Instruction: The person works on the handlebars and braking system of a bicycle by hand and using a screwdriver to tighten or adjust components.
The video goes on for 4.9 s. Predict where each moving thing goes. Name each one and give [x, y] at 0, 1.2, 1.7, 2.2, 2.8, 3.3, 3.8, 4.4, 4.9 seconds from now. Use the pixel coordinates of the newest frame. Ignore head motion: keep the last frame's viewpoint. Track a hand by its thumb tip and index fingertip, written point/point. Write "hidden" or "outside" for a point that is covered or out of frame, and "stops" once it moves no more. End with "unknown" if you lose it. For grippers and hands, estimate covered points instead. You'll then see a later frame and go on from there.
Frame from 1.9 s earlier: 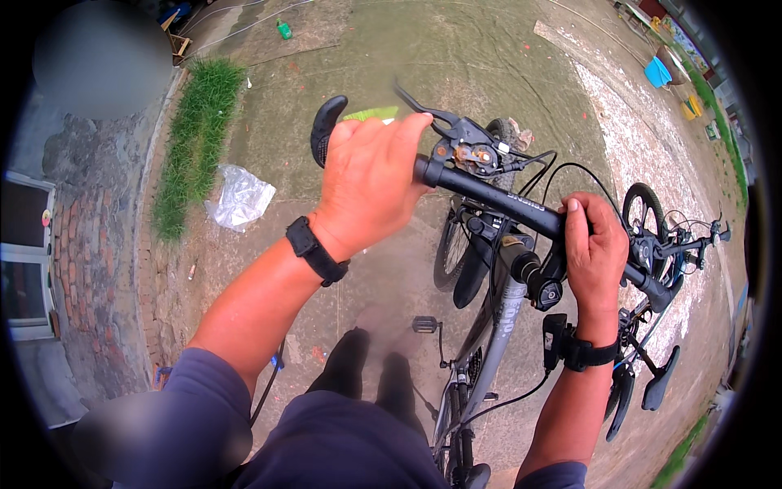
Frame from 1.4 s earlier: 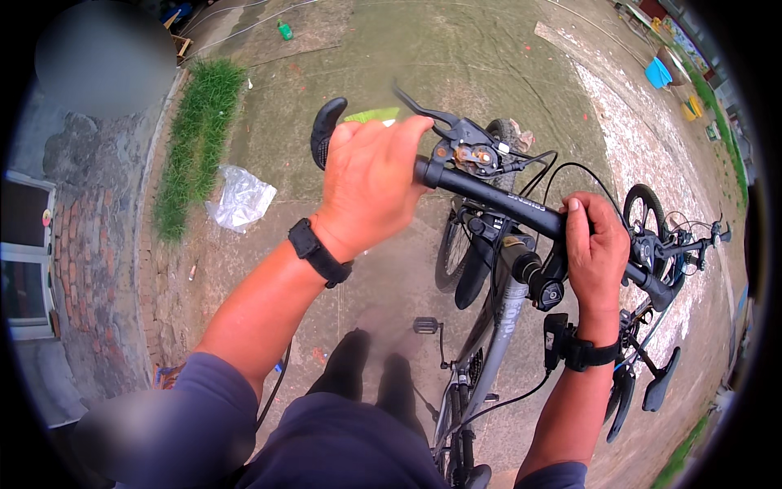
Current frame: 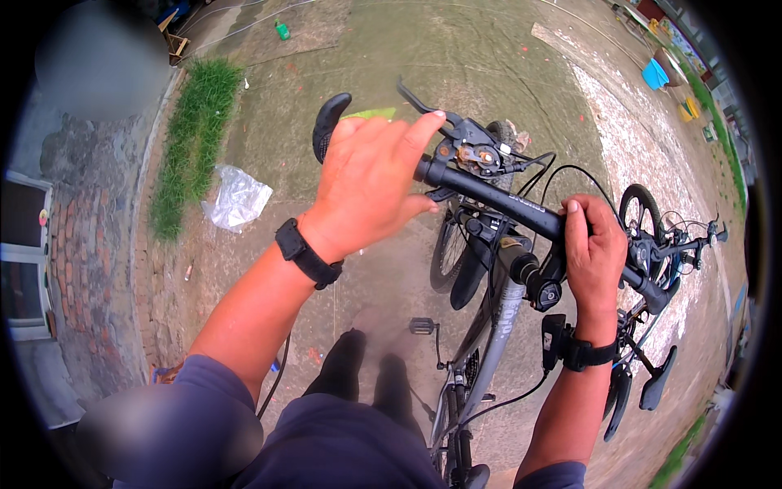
silver-grey mountain bike: [508, 295] [505, 296] [503, 293] [502, 294] [501, 293] [497, 293] [496, 293] [498, 295] [504, 275]
left hand: [423, 201]/[442, 111] [410, 184]/[429, 111] [408, 183]/[423, 108] [404, 181]/[418, 110] [405, 186]/[418, 109] [395, 180]/[407, 111] [407, 204]/[408, 111] [390, 205]/[370, 126] [265, 348]/[256, 329]
right hand: [572, 205]/[572, 206] [565, 202]/[564, 205] [562, 201]/[562, 203] [561, 200]/[560, 203] [557, 198]/[558, 201] [552, 197]/[553, 200] [553, 198]/[552, 201] [549, 201]/[550, 204] [551, 184]/[551, 187]

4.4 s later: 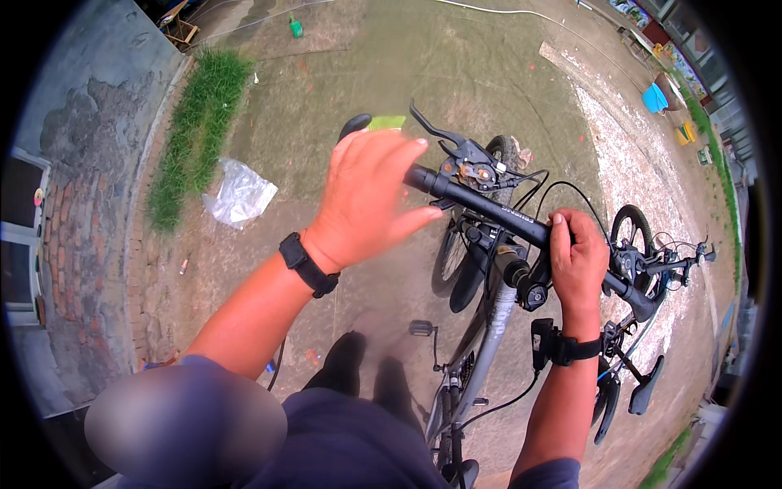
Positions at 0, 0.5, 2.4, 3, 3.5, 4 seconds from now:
silver-grey mountain bike: [503, 298] [509, 281] hidden hidden hidden [508, 315]
green and yellow screwdriver: hidden hidden [31, 263] [40, 259] [32, 271] [51, 233]
left hand: [426, 211]/[423, 140] [276, 344]/[266, 325] [58, 295]/[56, 296] [45, 273]/[43, 268] [39, 285]/[35, 281] [64, 249]/[65, 240]
right hand: [558, 216]/[558, 219] [558, 202]/[557, 204] [182, 156]/[194, 147] [165, 194]/[185, 177] [148, 193]/[165, 184] [94, 223]/[100, 202]

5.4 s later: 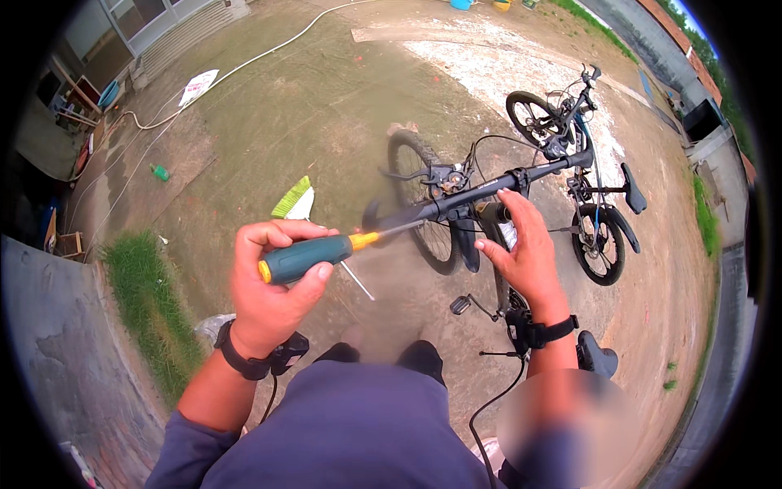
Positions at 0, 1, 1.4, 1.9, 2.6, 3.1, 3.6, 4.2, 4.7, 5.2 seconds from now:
silver-grey mountain bike: [505, 238] [494, 247] [494, 248] [495, 250] [495, 254] [495, 255] [495, 255] [495, 255] [495, 250] [497, 248]
green and yellow screwdriver: [340, 247] [478, 225] [465, 217] [442, 215] [496, 191] [466, 197] [444, 199] [519, 209] [539, 200] [527, 197]
left hand: [326, 269]/[284, 239] [442, 261]/[423, 247] [436, 244]/[408, 229] [420, 223]/[384, 220] [480, 189]/[461, 174] [450, 193]/[420, 192] [431, 186]/[398, 192] [481, 236]/[478, 217] [551, 239]/[555, 234] [569, 232]/[570, 223]
right hand: [479, 246]/[501, 196] [443, 218]/[428, 170] stops

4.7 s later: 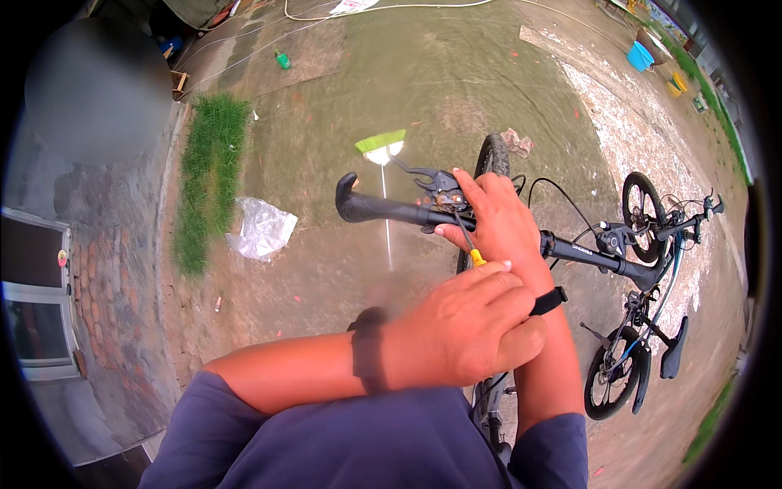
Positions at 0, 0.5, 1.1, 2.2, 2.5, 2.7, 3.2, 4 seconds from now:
silver-grey mountain bike: [503, 300] [502, 294] [504, 282] [496, 279] [496, 278] [496, 277] [475, 332] [490, 308]
green and yellow screwdriver: [480, 263] [489, 260] [504, 256] [496, 273] [489, 276] [489, 278] [417, 157] [309, 230]
left hand: [517, 328]/[520, 326] [543, 337]/[548, 328] [575, 322]/[566, 311] [536, 360]/[536, 348] [515, 371]/[514, 357] [520, 382]/[518, 361] [483, 197]/[457, 170] [375, 234]/[382, 210]
right hand: [447, 231]/[461, 175] [451, 234]/[463, 175] [450, 242]/[463, 176] [451, 242]/[463, 177] [452, 240]/[462, 178] [452, 241]/[460, 179] [446, 242]/[453, 179] [453, 237]/[465, 192]

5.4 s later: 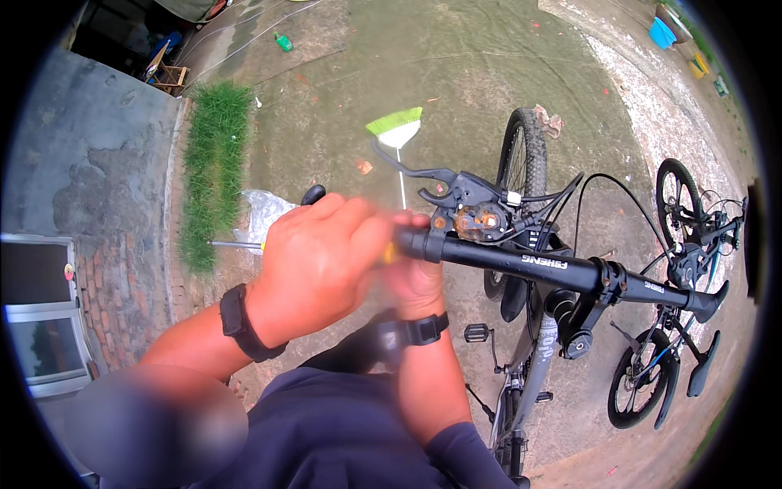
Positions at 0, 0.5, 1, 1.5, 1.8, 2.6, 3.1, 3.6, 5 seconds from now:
silver-grey mountain bike: [546, 336] [547, 334] [547, 335] [547, 341] [547, 340] [548, 339] [549, 342] [549, 353] [550, 365]
green and yellow screwdriver: [271, 247] [270, 243] [271, 251] [273, 255] [273, 258] [281, 248] [284, 247] [289, 248] [338, 188]
left hand: [371, 259]/[381, 223] [365, 256]/[379, 223] [363, 260]/[380, 229] [366, 264]/[384, 231] [370, 259]/[390, 228] [373, 259]/[385, 232] [375, 254]/[382, 232] [383, 254]/[383, 236] [352, 205]/[350, 178]
right hand: [431, 230]/[411, 221] [431, 226]/[412, 211] [426, 230]/[411, 218] [425, 229]/[409, 209] [413, 211]/[397, 199] [469, 252]/[437, 217] [463, 258]/[447, 240] [457, 263]/[443, 255] [504, 483]/[534, 480]

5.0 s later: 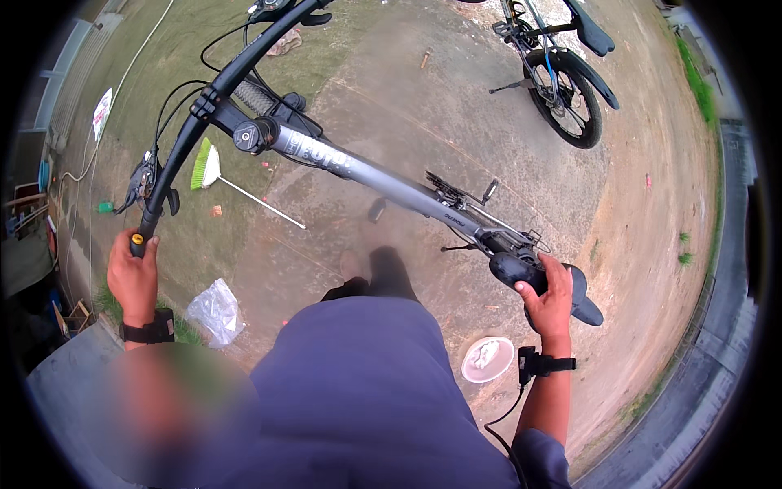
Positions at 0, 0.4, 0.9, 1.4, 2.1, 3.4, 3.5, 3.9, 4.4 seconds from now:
silver-grey mountain bike: [348, 167] [350, 168] [352, 166] [363, 169] [329, 145] [307, 148] [306, 148] [301, 160] [300, 164]
green and yellow screwdriver: [137, 242] [140, 235] [135, 241] [130, 250] [134, 277] [149, 289] [149, 289] [152, 299] [154, 303]
left hand: [151, 241]/[136, 232] [151, 233]/[137, 225] [147, 236]/[132, 229] [141, 244]/[127, 237] [154, 226]/[136, 218] [168, 231]/[148, 226] [168, 232]/[148, 227] [169, 243]/[148, 240] [169, 246]/[148, 242]
right hand: [514, 285]/[541, 254] [501, 285]/[535, 255] [499, 290]/[533, 257] [493, 293]/[528, 259] [513, 269]/[539, 240] [515, 273]/[535, 251] [514, 274]/[534, 252] [503, 281]/[532, 260] [504, 282]/[527, 265]

